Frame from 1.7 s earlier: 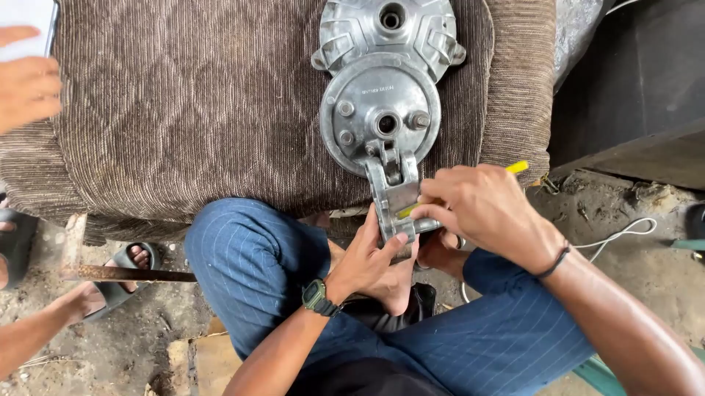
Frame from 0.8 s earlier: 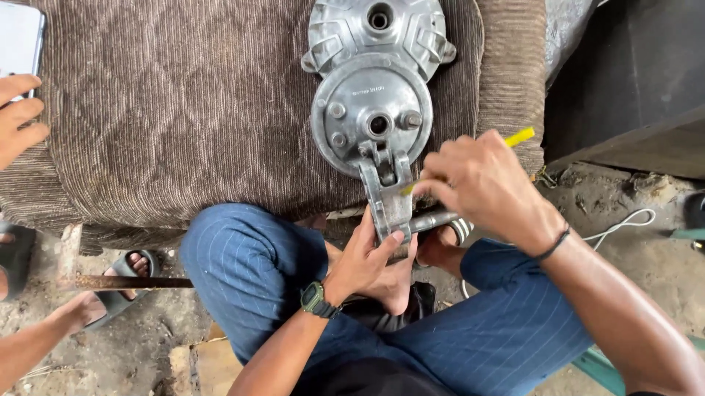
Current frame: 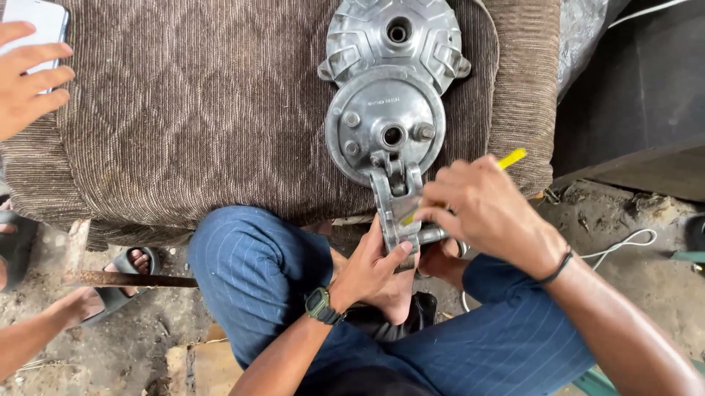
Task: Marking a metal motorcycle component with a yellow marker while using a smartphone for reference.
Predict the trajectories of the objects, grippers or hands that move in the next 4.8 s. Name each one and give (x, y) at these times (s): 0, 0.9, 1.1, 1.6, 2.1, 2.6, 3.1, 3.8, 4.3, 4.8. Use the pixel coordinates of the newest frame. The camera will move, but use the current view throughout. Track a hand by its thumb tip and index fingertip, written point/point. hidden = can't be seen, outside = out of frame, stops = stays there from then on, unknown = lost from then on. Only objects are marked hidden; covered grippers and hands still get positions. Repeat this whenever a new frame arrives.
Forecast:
yellow marker: (464, 187) (474, 165) (471, 162) (465, 172) (462, 176) (468, 173) (469, 174) (463, 183) stops
left hand: (409, 240)/(402, 201) (410, 243)/(397, 197) (410, 245)/(398, 201) (410, 244)/(402, 205) (407, 245)/(399, 214) (209, 183)/(201, 172) (143, 199)/(121, 197) (181, 135)/(14, 130) (418, 282)/(365, 216) (423, 253)/(401, 225)
right hand: (416, 216)/(435, 214) (429, 200)/(451, 184) (427, 204)/(453, 179) (415, 208)/(449, 192) (416, 210)/(444, 195) (423, 213)/(445, 184) (425, 213)/(450, 189) (420, 220)/(448, 202) (415, 229)/(439, 204) (412, 226)/(439, 202)

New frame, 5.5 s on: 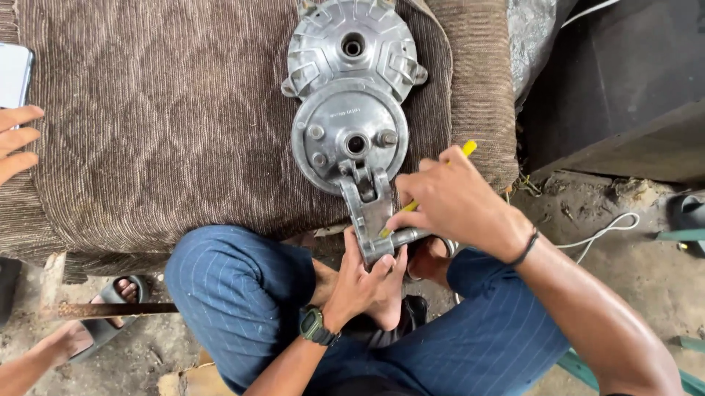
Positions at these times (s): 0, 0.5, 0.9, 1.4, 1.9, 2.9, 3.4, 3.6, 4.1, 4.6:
yellow marker: (428, 189) (429, 186) (439, 173) (440, 173) (437, 173) (432, 181) (428, 189) (437, 179) (438, 175) (439, 172)
left hand: (391, 254)/(373, 223) (383, 254)/(373, 228) (381, 254)/(374, 230) (384, 252)/(376, 229) (385, 256)/(381, 224) (393, 260)/(396, 255) stops
right hand: (385, 225)/(412, 208) (388, 221)/(413, 205) (396, 206)/(421, 192) (396, 207)/(423, 190) (395, 206)/(420, 188) (388, 218)/(412, 193) (388, 228)/(412, 203) (392, 216)/(414, 190) (392, 212)/(417, 182) (393, 210)/(418, 181)

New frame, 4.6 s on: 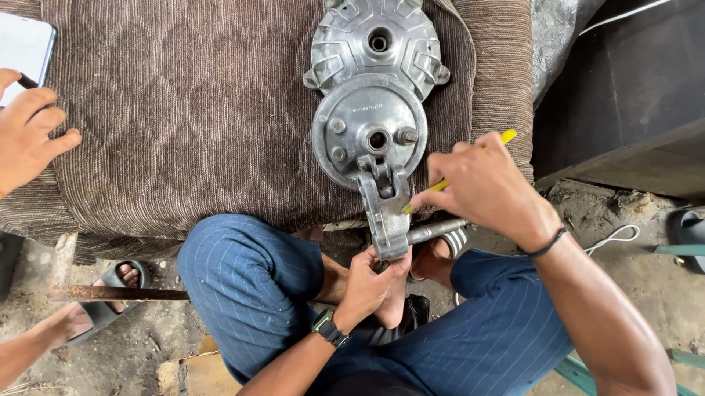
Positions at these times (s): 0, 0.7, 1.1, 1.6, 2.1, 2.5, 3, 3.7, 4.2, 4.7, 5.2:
yellow marker: (459, 172) (450, 187) (456, 175) (446, 189) (445, 188) (452, 178) (450, 183) (460, 176) (462, 172) (459, 174) (450, 186)
right hand: (412, 207)/(436, 180) (405, 224)/(430, 197) (410, 210)/(435, 184) (403, 227)/(430, 202) (401, 224)/(427, 202) (404, 210)/(435, 196) (407, 212)/(432, 200) (411, 210)/(437, 184) (413, 210)/(441, 180) (411, 209)/(440, 181) (404, 222)/(433, 197)

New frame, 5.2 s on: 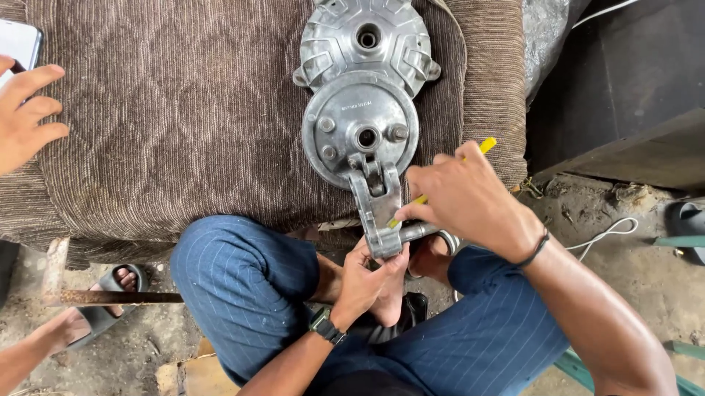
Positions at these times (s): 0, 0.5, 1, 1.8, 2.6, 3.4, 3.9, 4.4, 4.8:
yellow marker: (442, 183) (446, 182) (457, 169) (450, 168) (455, 164) (448, 165) (439, 180) (436, 185) (450, 164)
right hand: (396, 220)/(424, 194) (398, 214)/(424, 197) (407, 199)/(436, 187) (404, 198)/(432, 185) (410, 198)/(437, 181) (404, 198)/(430, 184) (394, 219)/(420, 190) (392, 222)/(421, 199) (406, 194)/(433, 180)

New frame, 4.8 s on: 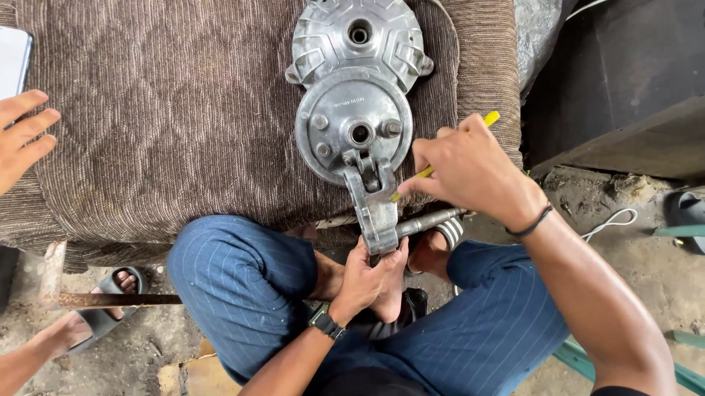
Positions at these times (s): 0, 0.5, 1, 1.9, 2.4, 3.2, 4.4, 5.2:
yellow marker: (444, 157) (440, 163) (427, 176) (444, 150) (443, 153) (436, 170) (438, 199) (433, 196)
left hand: (402, 254)/(400, 246) (408, 254)/(356, 212) (409, 239)/(340, 180) (407, 242)/(340, 181) (407, 241)/(341, 181) (408, 242)/(341, 181) (406, 248)/(339, 182) (403, 248)/(342, 181)
right hand: (400, 188)/(428, 174) (394, 198)/(425, 183) (388, 218)/(414, 197) (397, 185)/(429, 170) (395, 184)/(424, 168) (390, 196)/(417, 187) (386, 216)/(418, 213) (386, 217)/(414, 210)

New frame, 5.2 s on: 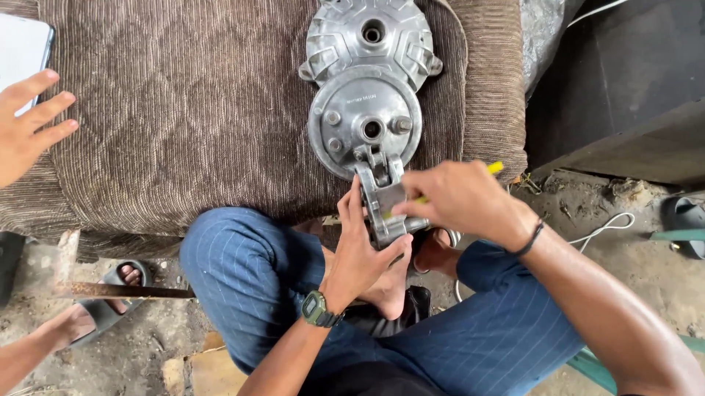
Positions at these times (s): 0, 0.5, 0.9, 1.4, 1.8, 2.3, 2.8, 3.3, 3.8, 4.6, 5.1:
yellow marker: (442, 191) (446, 189) (444, 193) (444, 200) (455, 178) (452, 184) (455, 183) (457, 182) (458, 183) (456, 190) (449, 196)
left hand: (412, 241)/(354, 175) (412, 242)/(354, 174) (411, 243)/(356, 176) (411, 244)/(356, 177) (411, 243)/(355, 175) (408, 242)/(352, 173) (411, 240)/(353, 173) (412, 242)/(352, 175) (410, 243)/(353, 174) (410, 244)/(353, 175) (354, 240)/(306, 182)
right hand: (396, 211)/(423, 205) (401, 208)/(429, 204) (395, 210)/(426, 209) (395, 218)/(424, 214) (403, 191)/(436, 187) (399, 195)/(433, 193) (404, 194)/(436, 192) (402, 195)/(437, 192) (404, 193)/(435, 196) (403, 201)/(434, 202) (397, 209)/(431, 209)

